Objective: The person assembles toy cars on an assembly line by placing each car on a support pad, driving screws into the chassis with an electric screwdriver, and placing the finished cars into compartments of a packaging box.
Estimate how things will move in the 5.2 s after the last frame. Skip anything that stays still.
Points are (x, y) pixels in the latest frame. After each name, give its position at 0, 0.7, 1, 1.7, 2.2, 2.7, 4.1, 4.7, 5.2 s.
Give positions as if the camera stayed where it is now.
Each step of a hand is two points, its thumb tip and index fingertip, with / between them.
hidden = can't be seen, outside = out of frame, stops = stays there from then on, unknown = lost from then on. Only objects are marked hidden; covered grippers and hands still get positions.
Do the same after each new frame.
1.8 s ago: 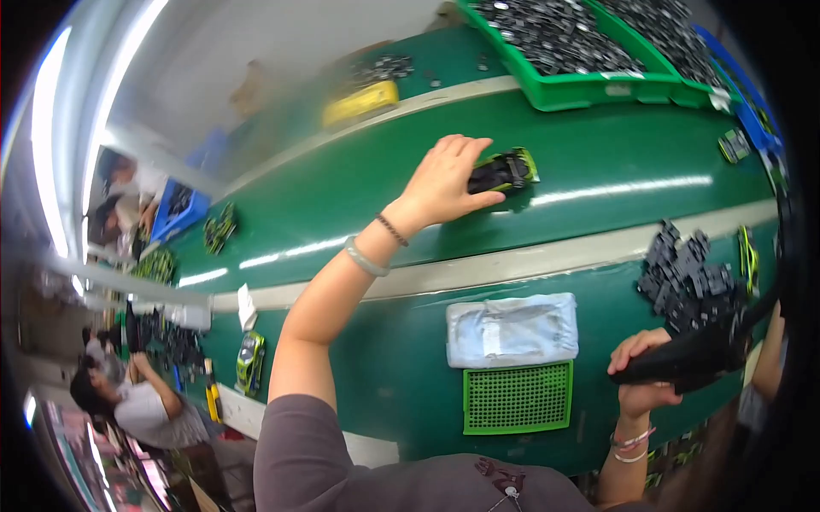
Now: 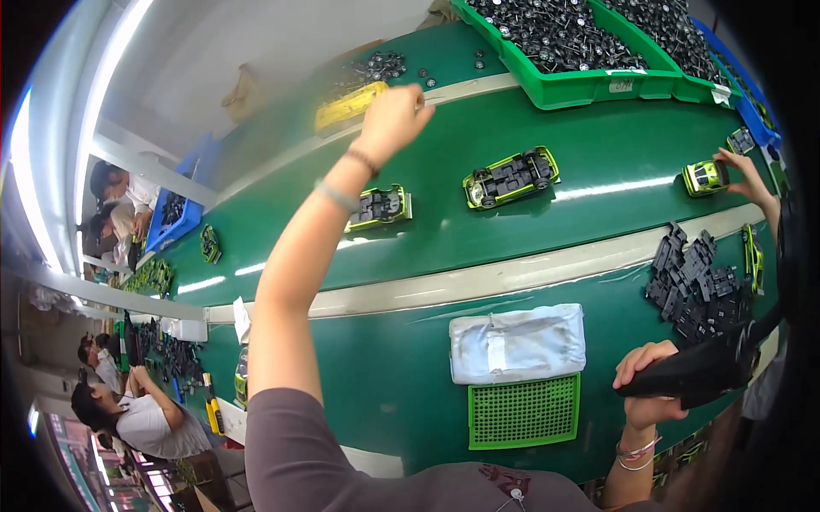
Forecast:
black electric screwdriver: (692, 369) (693, 374) (688, 368) (690, 368) (690, 368) (690, 370) (695, 379) (690, 356) (693, 347)
lime green toy car: (377, 207) (377, 207) (377, 207) (388, 201) (400, 203) (407, 201) (394, 199) (394, 199) (424, 198)
axle with black wheels: hidden (417, 82) (381, 121) (398, 199) (412, 201) (417, 198) hidden (440, 193) (442, 191)
axle with black wheels: (479, 59) (479, 59) (479, 59) (479, 59) (479, 59) (479, 59) (482, 62) (367, 160) (384, 201)
left hand: (431, 112)/(419, 107) (412, 84)/(415, 80) (372, 132)/(375, 125) (400, 221)/(398, 183) (416, 222)/(415, 181) (419, 220)/(418, 181) (488, 75)/(487, 62) (373, 176)/(369, 172) (399, 220)/(393, 205)
right hand: (685, 420)/(642, 362) (685, 428)/(640, 365) (686, 415)/(641, 363) (689, 415)/(644, 361) (689, 417)/(643, 360) (687, 418)/(642, 364) (693, 430)/(644, 369) (692, 406)/(640, 355) (696, 397)/(646, 353)

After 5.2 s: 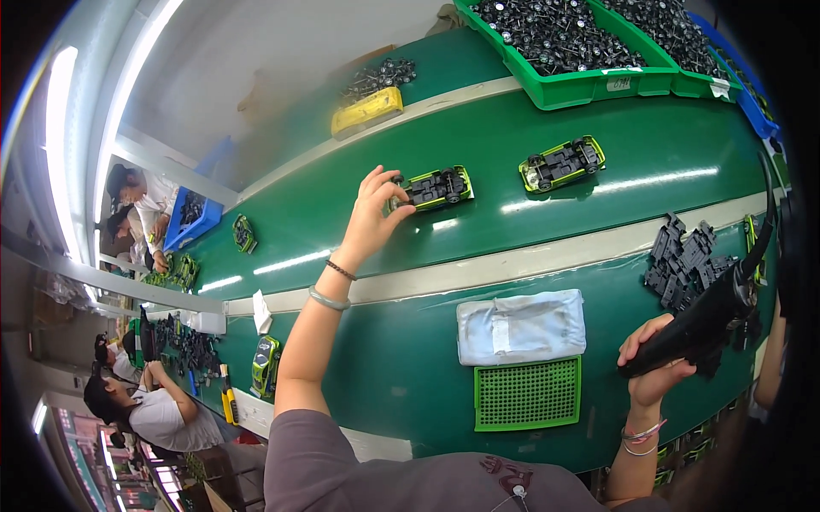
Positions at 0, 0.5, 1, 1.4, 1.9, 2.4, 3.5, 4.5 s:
black electric screwdriver: (692, 326) (692, 327) (693, 324) (695, 322) (690, 310) (663, 313) (662, 317) (695, 328)
lime green toy car: (432, 189) (432, 190) (443, 183) (449, 189) (516, 336) (549, 348) (578, 353) (528, 329)
black plastic chassis plate: hidden hidden hidden hidden hidden hidden (684, 261) (526, 316)
left hand: (410, 212)/(404, 198) (421, 219)/(408, 178) (448, 210)/(432, 162) (467, 202)/(446, 149) (514, 329)/(534, 254) (520, 345)/(548, 278) (683, 283)/(691, 240) (503, 335)/(516, 307)

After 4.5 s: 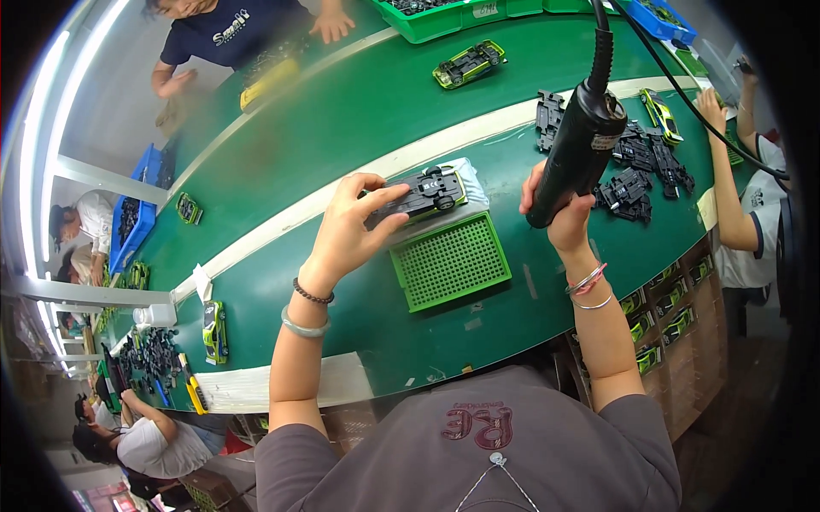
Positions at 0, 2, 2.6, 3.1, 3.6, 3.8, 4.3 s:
left hand: (401, 219)/(404, 189) (412, 218)/(416, 185) (408, 219)/(418, 188) (408, 216)/(414, 184) (410, 223)/(415, 195) (417, 226)/(415, 192) (424, 215)/(436, 188)
right hand: (595, 204)/(528, 187) (592, 208)/(530, 187) (593, 202)/(528, 185) (595, 203)/(529, 186) (593, 200)/(529, 184) (594, 204)/(530, 182) (606, 208)/(538, 173)

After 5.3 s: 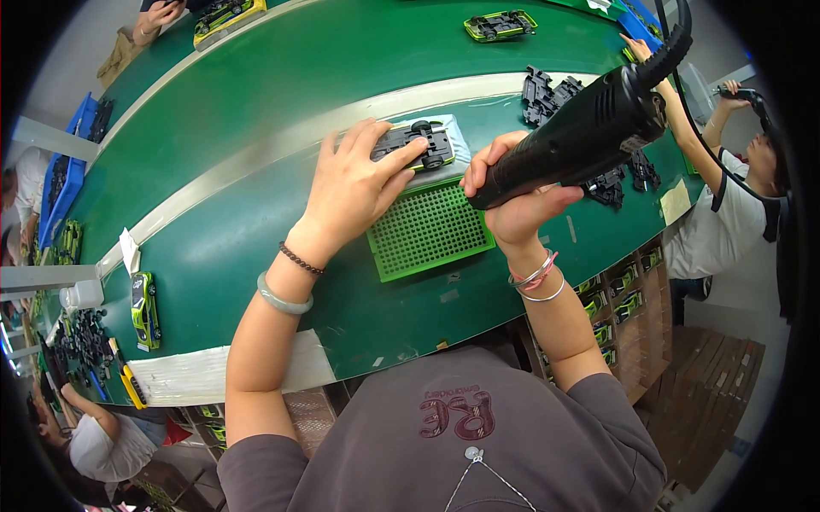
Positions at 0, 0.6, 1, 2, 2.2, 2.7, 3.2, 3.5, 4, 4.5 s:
black electric screwdriver: (570, 138) (609, 89) (548, 47) (532, 59) (512, 40) (569, 66) (588, 131) (564, 129) (553, 129) (536, 116)
lime green toy car: (406, 148) (406, 147) (405, 149) (436, 137) (422, 132) (427, 134) (406, 145) stops
left hand: (406, 172)/(423, 143) (405, 171)/(423, 141) (407, 172)/(422, 142) (446, 167)/(453, 148) (438, 164)/(445, 144) (438, 165)/(444, 144) (409, 170)/(430, 140) (405, 171)/(423, 141) (407, 172)/(421, 141) (397, 176)/(405, 127)
right hand: (590, 203)/(491, 153) (651, 170)/(519, 87) (583, 103)/(471, 70) (567, 69)/(498, 63) (544, 52)/(476, 56) (615, 97)/(523, 59) (624, 197)/(518, 129) (599, 194)/(486, 144) (582, 193)/(477, 148) (570, 188)/(464, 142)

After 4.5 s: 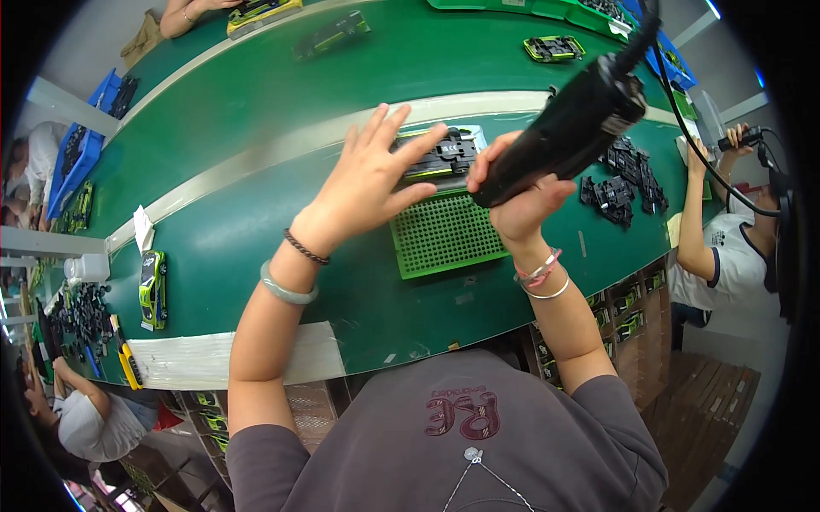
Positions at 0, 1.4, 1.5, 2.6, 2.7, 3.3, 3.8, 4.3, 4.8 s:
black electric screwdriver: (561, 132) (369, 44) (370, 41) (574, 133) (574, 135) (581, 143) (576, 143) (565, 137) (563, 105)
lime green toy car: (432, 155) (396, 167) (395, 166) (259, 66) (239, 88) (358, 77) (317, 86) (121, 267) (213, 455)
left hand: (425, 180)/(437, 133) (381, 191)/(368, 152) (381, 189)/(367, 153) (284, 85)/(273, 45) (255, 104)/(248, 66) (379, 36)/(373, 21) (304, 99)/(316, 79) (127, 285)/(110, 265) (227, 441)/(215, 449)
right hand: (589, 199)/(493, 152) (383, 90)/(351, 122) (384, 88)/(351, 121) (602, 165)/(545, 121) (599, 170)/(540, 130) (596, 189)/(536, 147) (590, 189)/(534, 144) (579, 172)/(525, 134) (584, 125)/(544, 98)

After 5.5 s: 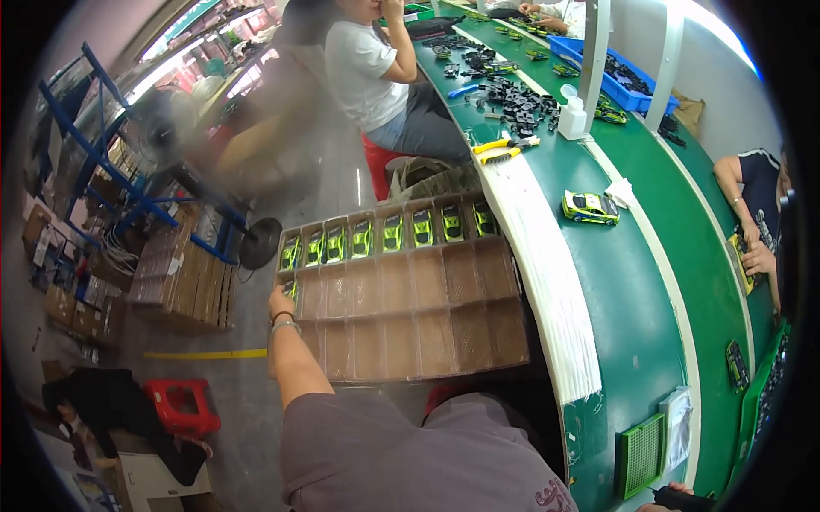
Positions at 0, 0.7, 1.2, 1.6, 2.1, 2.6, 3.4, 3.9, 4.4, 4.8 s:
lime green toy car: (288, 293) (310, 285) (310, 285) hidden hidden hidden hidden hidden hidden hidden
lime green toy car: hidden hidden (717, 304) (717, 304) (718, 311) (682, 415) (673, 430) stops
left hand: (290, 295)/(284, 288) (285, 308)/(269, 317) (322, 227)/(309, 216) (685, 284)/(698, 274) (710, 311)/(723, 306) (678, 410)/(696, 415) (665, 424)/(682, 434) unknown
right hand: (674, 511)/(679, 507) outside/(689, 491) outside/(682, 488) outside/(673, 495) outside/(674, 492) outside/(674, 487) unknown

